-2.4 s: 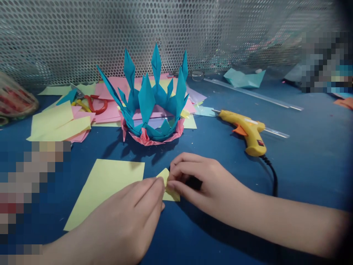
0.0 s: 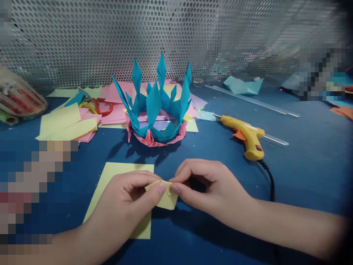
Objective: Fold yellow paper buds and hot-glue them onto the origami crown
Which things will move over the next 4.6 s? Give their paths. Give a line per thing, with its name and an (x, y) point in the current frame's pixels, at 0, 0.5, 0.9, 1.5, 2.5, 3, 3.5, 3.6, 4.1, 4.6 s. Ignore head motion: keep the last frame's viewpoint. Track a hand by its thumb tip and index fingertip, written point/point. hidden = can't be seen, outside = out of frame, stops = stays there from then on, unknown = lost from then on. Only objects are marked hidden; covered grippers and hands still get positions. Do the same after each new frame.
small folded yellow paper: (165, 194) (165, 198) (167, 187) (168, 190) (168, 200) (166, 195) (168, 192) (166, 191) (165, 193) (163, 188)
left hand: (167, 183)/(172, 200) (173, 195)/(169, 210) (163, 178)/(172, 168) (166, 184)/(172, 171) (172, 189)/(170, 167) (171, 193)/(171, 169) (168, 193)/(171, 171) (171, 190)/(169, 167) (169, 188)/(168, 165) (168, 188)/(170, 181)
right hand: (170, 186)/(174, 193) (167, 191)/(172, 196) (168, 179)/(172, 179) (175, 183)/(175, 183) (177, 186)/(168, 193) (168, 191)/(169, 192) (174, 195)/(167, 194) (177, 190)/(165, 193) (173, 191)/(163, 193) (170, 187)/(169, 188)

